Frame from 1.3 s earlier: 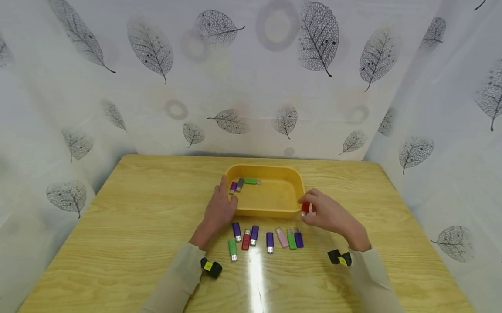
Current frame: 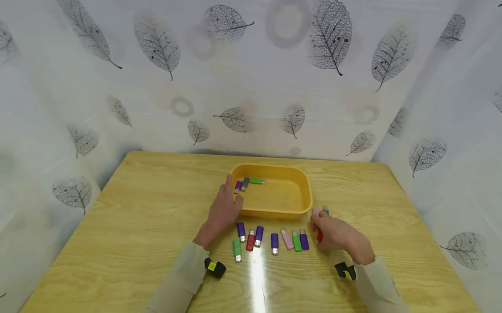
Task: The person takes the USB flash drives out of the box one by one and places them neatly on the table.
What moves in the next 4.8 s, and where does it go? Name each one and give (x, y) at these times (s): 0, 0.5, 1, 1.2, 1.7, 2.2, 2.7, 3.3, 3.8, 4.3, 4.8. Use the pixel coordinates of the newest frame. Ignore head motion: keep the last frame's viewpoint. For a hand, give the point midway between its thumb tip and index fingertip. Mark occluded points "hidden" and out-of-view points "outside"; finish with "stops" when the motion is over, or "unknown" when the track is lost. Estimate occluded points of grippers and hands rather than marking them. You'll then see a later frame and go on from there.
right hand: (317, 240) (315, 232) (307, 214) (298, 208) (263, 190) (254, 190) (259, 187) (260, 187) (259, 189) (255, 185) (257, 191)

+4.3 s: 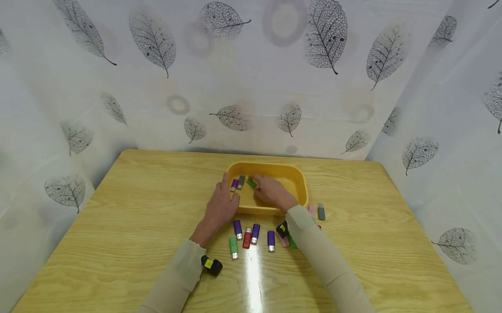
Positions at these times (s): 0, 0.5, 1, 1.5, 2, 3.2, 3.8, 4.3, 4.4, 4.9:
green USB flash drive: (253, 183) (254, 185) (255, 186) (255, 187) (262, 186) (264, 222) (255, 248) stops
right hand: (252, 184) (254, 189) (253, 190) (253, 191) (257, 188) (260, 229) (251, 252) (249, 250) stops

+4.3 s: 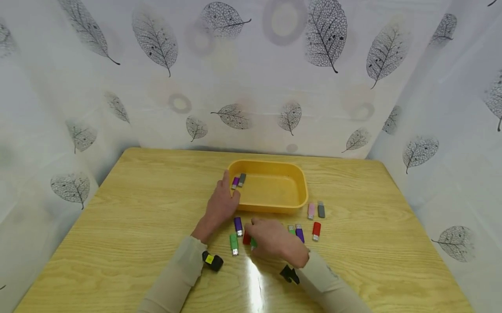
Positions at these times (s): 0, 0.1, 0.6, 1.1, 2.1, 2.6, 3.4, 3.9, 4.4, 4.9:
right hand: (249, 246) (249, 244) (249, 242) (249, 235) (258, 220) (261, 218) stops

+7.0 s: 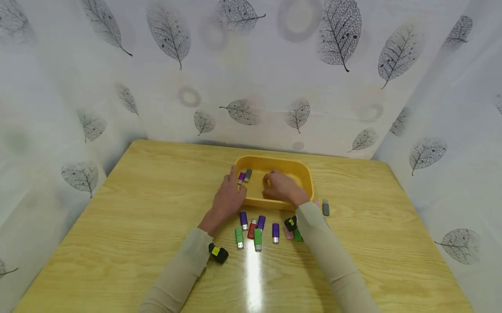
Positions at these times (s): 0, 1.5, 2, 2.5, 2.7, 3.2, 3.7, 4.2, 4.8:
gray USB flash drive: (248, 175) (248, 176) (249, 177) (260, 181) (265, 183) (275, 199) (279, 212) (289, 235) (293, 239)
right hand: (263, 188) (246, 179) (247, 181) (255, 186) (260, 187) (271, 203) (276, 215) (287, 241) (292, 245)

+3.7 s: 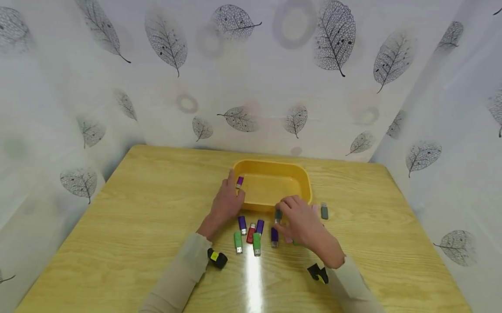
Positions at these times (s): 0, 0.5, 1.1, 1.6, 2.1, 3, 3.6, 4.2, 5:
gray USB flash drive: (278, 217) (288, 239) (293, 244) (292, 246) (282, 260) (280, 258) (282, 254) stops
right hand: (275, 219) (286, 245) (292, 249) (292, 248) (279, 258) (276, 255) (262, 193) (242, 185) (239, 187)

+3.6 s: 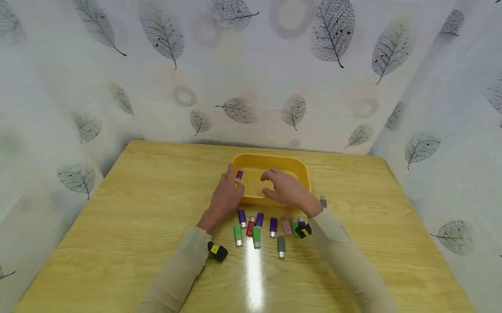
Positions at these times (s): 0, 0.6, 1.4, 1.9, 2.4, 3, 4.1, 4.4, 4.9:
purple USB flash drive: (238, 176) (238, 176) (238, 177) (239, 177) (250, 175) (264, 174) (271, 183) (276, 192) (288, 206)
right hand: (261, 187) (241, 179) (238, 181) (237, 178) (238, 179) (262, 180) (269, 187) (273, 195) (285, 211)

